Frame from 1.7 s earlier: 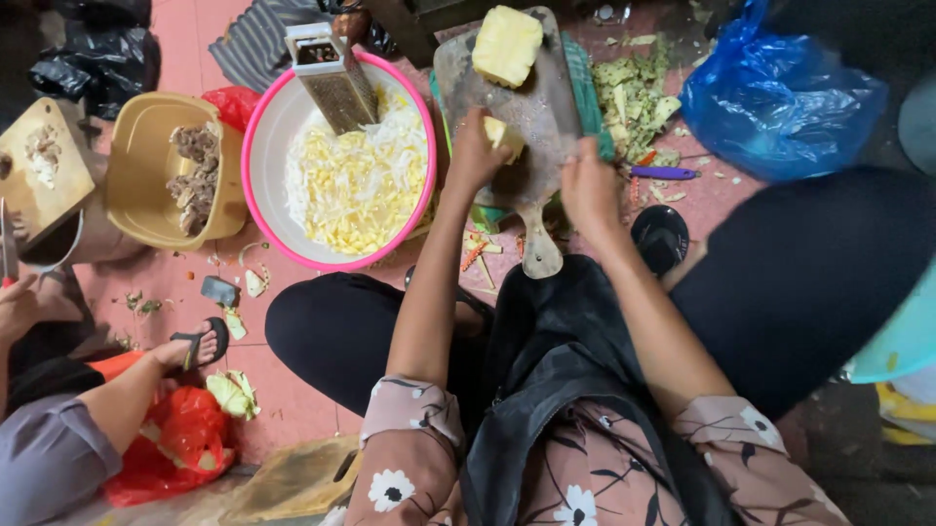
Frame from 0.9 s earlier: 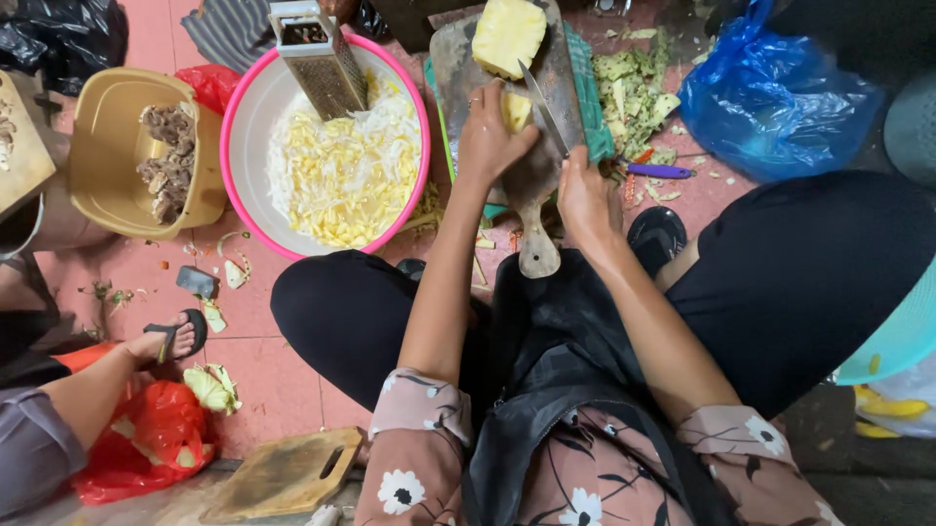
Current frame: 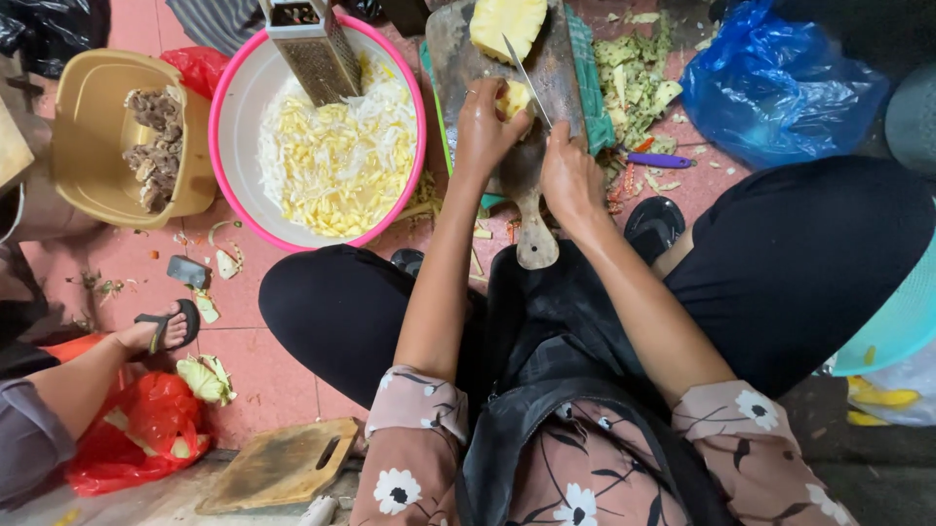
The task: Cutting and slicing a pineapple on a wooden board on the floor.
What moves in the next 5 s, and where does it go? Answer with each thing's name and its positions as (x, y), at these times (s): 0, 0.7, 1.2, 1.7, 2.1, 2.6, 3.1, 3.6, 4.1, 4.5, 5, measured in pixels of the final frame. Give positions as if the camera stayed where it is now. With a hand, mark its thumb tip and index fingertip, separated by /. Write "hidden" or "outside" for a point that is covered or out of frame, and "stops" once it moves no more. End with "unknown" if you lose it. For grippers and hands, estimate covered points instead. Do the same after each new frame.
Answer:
kitchen knife: (532, 91) (530, 94) (530, 90) (532, 89) (538, 145) (527, 131) (532, 137) (532, 132) (536, 154) (547, 175) (574, 164)
small peeled pineapple piece: (513, 99) (514, 106) (516, 103) (510, 92) (516, 150) (512, 139) stops
left hand: (522, 115)/(504, 83) (519, 114)/(506, 89) (516, 113)/(504, 90) (515, 106)/(497, 88) (522, 148)/(502, 110) (519, 143)/(504, 116) (518, 143)/(504, 116) (520, 148)/(505, 116) (520, 147)/(505, 118) (520, 146)/(506, 115) (497, 119)/(487, 113)
right hand: (551, 140)/(563, 140) (556, 130)/(558, 134) (555, 126)/(553, 131) (549, 121)/(553, 122) (553, 174)/(561, 175) (551, 157)/(554, 156) (546, 162)/(551, 160) (546, 170)/(555, 169) (547, 182)/(555, 176) (558, 199)/(562, 200) (592, 207)/(604, 215)

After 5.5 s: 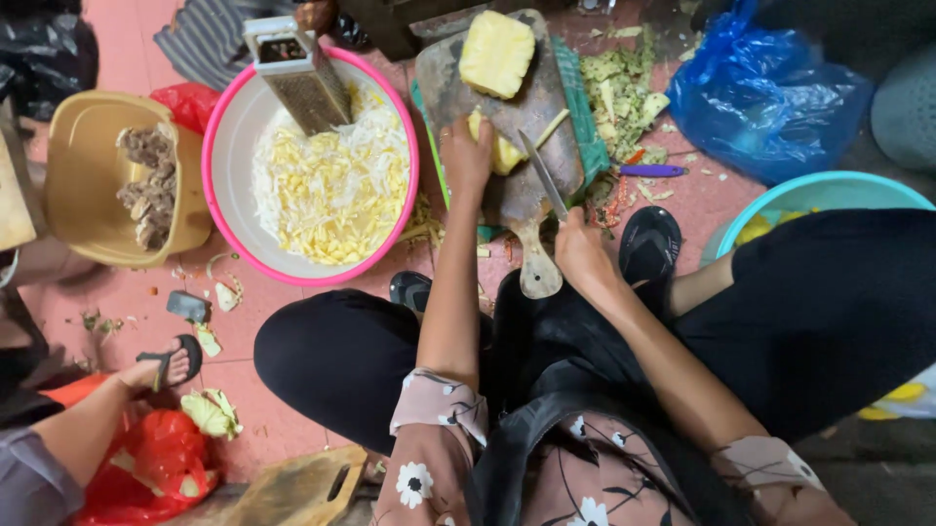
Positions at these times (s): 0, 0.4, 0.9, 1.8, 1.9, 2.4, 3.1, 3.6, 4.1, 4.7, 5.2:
kitchen knife: (546, 178) (542, 184) (534, 180) (564, 170) (546, 168) (503, 183) (501, 172) (526, 202) (512, 187) stops
small peeled pineapple piece: (497, 146) (499, 149) (497, 149) (500, 175) (498, 173) (486, 170) stops
left hand: (486, 123)/(469, 118) (495, 123)/(469, 123) (493, 125)/(468, 126) (480, 173)/(470, 164) (485, 177)/(473, 164) (496, 177)/(480, 161) (491, 174)/(476, 161) (492, 172)/(474, 161) (494, 175)/(478, 165) (495, 181)/(486, 169) (494, 181)/(487, 169)
right hand: (565, 229)/(573, 224) (558, 229)/(565, 233) (544, 220)/(549, 232) (580, 213)/(590, 213) (566, 217)/(571, 199) (540, 238)/(511, 192) (529, 226)/(519, 177) (547, 250)/(564, 245) (534, 225)/(546, 223) (538, 240)/(556, 242) (531, 236)/(546, 238)

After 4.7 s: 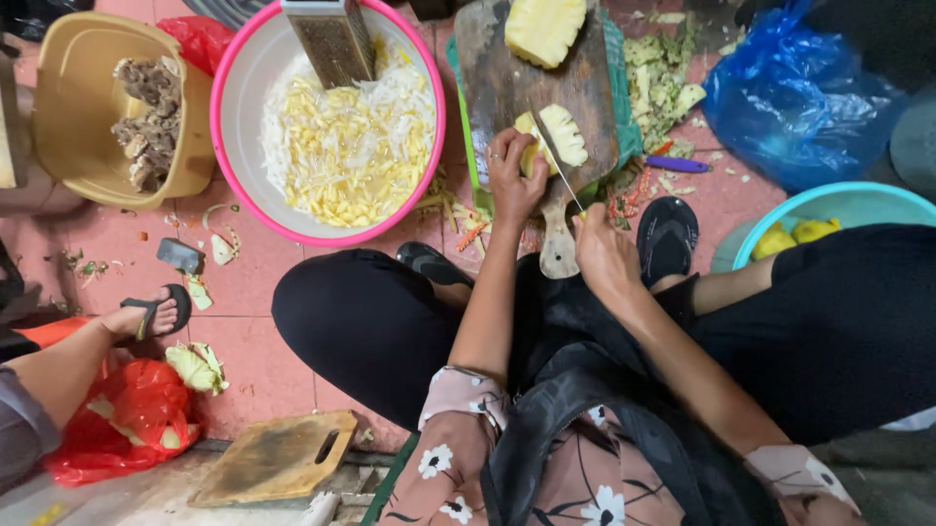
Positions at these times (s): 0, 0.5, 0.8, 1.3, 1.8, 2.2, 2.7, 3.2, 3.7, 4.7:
kitchen knife: (557, 164) (552, 166) (550, 158) (568, 161) (551, 136) (553, 137) (568, 148) (549, 155) (543, 140) (565, 169)
right hand: (577, 222)/(594, 225) (570, 217)/(584, 220) (566, 207)/(580, 210) (570, 185)/(583, 194) (583, 202)/(574, 160) (589, 203)/(565, 160) (612, 233)/(591, 184) (598, 224)/(565, 179) (576, 199)/(550, 156) (597, 235)/(576, 189)

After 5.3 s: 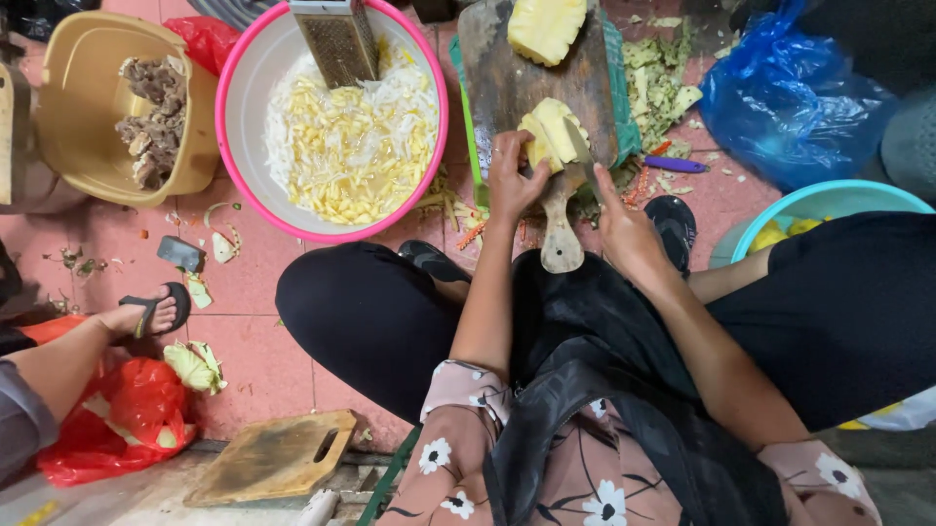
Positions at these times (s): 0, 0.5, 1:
kitchen knife: (584, 155) (545, 162) (544, 161)
right hand: (604, 216)/(592, 163) (589, 231)/(560, 185) (580, 224)/(551, 178)

